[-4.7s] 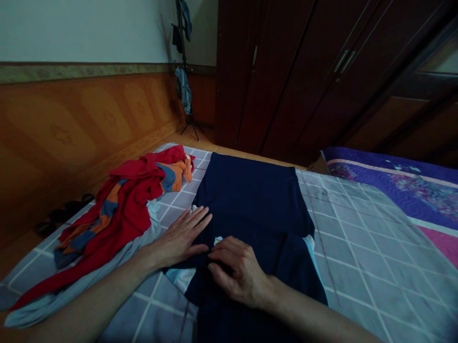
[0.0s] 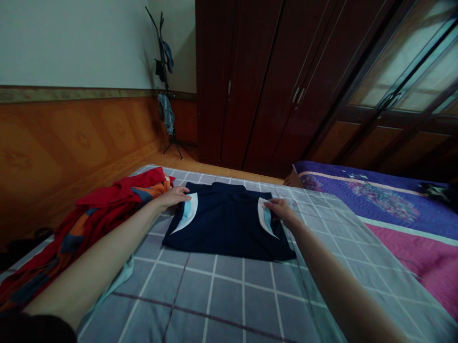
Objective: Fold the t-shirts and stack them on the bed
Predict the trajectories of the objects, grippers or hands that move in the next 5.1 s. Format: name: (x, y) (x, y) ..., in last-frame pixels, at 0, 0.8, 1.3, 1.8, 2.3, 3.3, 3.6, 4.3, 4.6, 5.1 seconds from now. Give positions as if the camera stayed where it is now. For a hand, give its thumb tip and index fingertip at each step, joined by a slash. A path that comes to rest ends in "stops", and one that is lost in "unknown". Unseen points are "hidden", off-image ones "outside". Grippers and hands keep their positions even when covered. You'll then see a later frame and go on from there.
navy blue t-shirt: (226, 221) (228, 234) (224, 259) stops
left hand: (193, 198)/(191, 192) (157, 250)/(165, 257) (187, 218)/(189, 220) (192, 216)/(195, 212) (213, 203)/(215, 197) (212, 206)/(215, 197) (211, 205)/(216, 195) (213, 211)/(218, 201) (215, 212)/(217, 212) (220, 219)/(220, 212)
right hand: (265, 204)/(266, 205) (309, 274)/(301, 271) (268, 243)/(263, 232) (259, 241)/(258, 225) (248, 252)/(245, 232) (246, 215)/(247, 217) (250, 212)/(246, 210) (256, 218)/(249, 216) stops

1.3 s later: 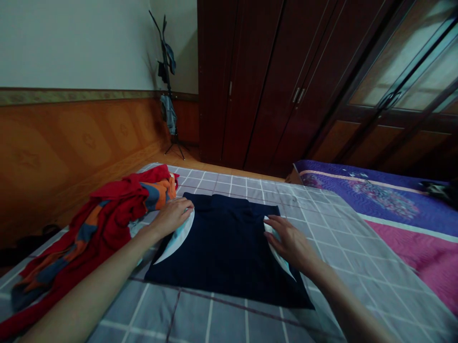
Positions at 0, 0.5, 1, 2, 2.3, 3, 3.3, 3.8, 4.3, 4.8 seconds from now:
left hand: (192, 210)/(194, 213) (197, 210)/(199, 206) (216, 198)/(218, 192) (215, 201)/(218, 192) (214, 199)/(219, 190) (216, 205)/(221, 195) (218, 206)/(220, 206) (223, 212)/(223, 206) (224, 212)/(224, 210) (215, 201)/(215, 192)
right hand: (268, 233)/(264, 224) (260, 233)/(259, 219) (249, 243)/(247, 225) (248, 209)/(249, 212) (251, 207)/(248, 205) (258, 212)/(250, 210) (258, 212)/(251, 210) (258, 212)/(251, 210) (257, 213)/(251, 211) (254, 205)/(253, 197)

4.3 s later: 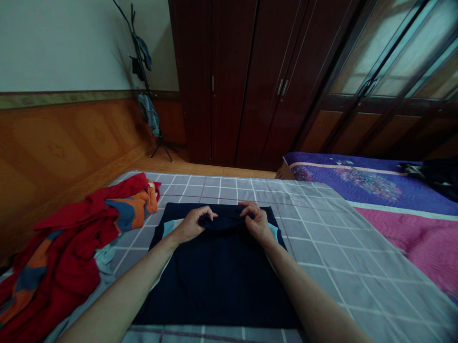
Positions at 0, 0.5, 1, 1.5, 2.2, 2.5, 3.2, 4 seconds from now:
navy blue t-shirt: (219, 264) (216, 260) (216, 260) (216, 260) (216, 260) (216, 255) (201, 257) (189, 250)
left hand: (212, 223)/(212, 221) (203, 210)/(201, 199) (182, 220)/(185, 207) (172, 240)/(176, 220) (188, 310)/(205, 267) (183, 328)/(207, 287) (159, 241)/(169, 230) (158, 248)/(163, 224)
right hand: (248, 218)/(242, 218) (245, 209)/(244, 200) (233, 220)/(234, 208) (234, 221)/(238, 203) (271, 273)/(274, 250) (283, 269)/(292, 271) (247, 243)/(248, 234) (130, 314)/(125, 299)

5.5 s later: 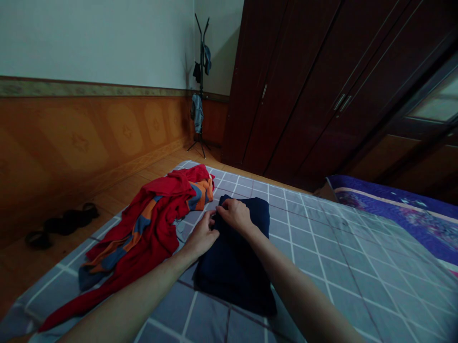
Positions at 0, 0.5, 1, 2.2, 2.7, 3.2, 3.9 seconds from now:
navy blue t-shirt: (236, 255) (238, 245) (237, 246) (238, 253) (236, 251) (243, 252) (246, 257)
left hand: (215, 235)/(217, 213) (215, 236)/(219, 215) (212, 237)/(220, 216) (227, 206)/(222, 197) (219, 200)/(221, 198) (240, 205)/(242, 195) (278, 232)/(275, 212)
right hand: (219, 208)/(223, 209) (234, 289)/(229, 290) (256, 302)/(245, 303) (282, 323)/(272, 326) (281, 316)/(272, 317) (280, 313)/(272, 315) (277, 312)/(275, 327)

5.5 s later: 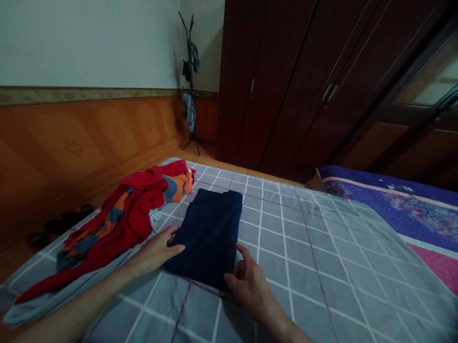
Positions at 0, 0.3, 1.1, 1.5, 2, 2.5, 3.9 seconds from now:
navy blue t-shirt: (209, 236) (208, 237) (220, 251) (271, 280) (319, 306) outside (440, 302)
left hand: (186, 245)/(186, 235) (190, 242)/(190, 243) (224, 277)/(227, 272) (224, 256)/(226, 251) (254, 245)/(248, 240) (313, 242)/(318, 235) (345, 228)/(345, 221)
right hand: (229, 273)/(234, 245) (221, 266)/(223, 274) (238, 268)/(229, 268) (296, 290)/(294, 291) (353, 316)/(335, 285) outside/(432, 290) outside

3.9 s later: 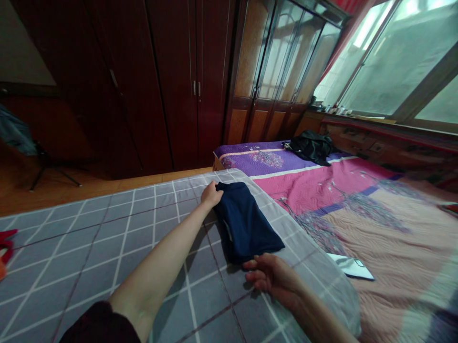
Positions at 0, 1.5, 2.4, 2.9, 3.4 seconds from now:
navy blue t-shirt: (243, 223) (231, 221) (57, 245) stops
left hand: (222, 193)/(221, 188) (215, 200)/(215, 189) (206, 240)/(201, 211) outside outside
right hand: (255, 254)/(256, 258) (249, 236)/(244, 233) (242, 208)/(237, 203) unknown

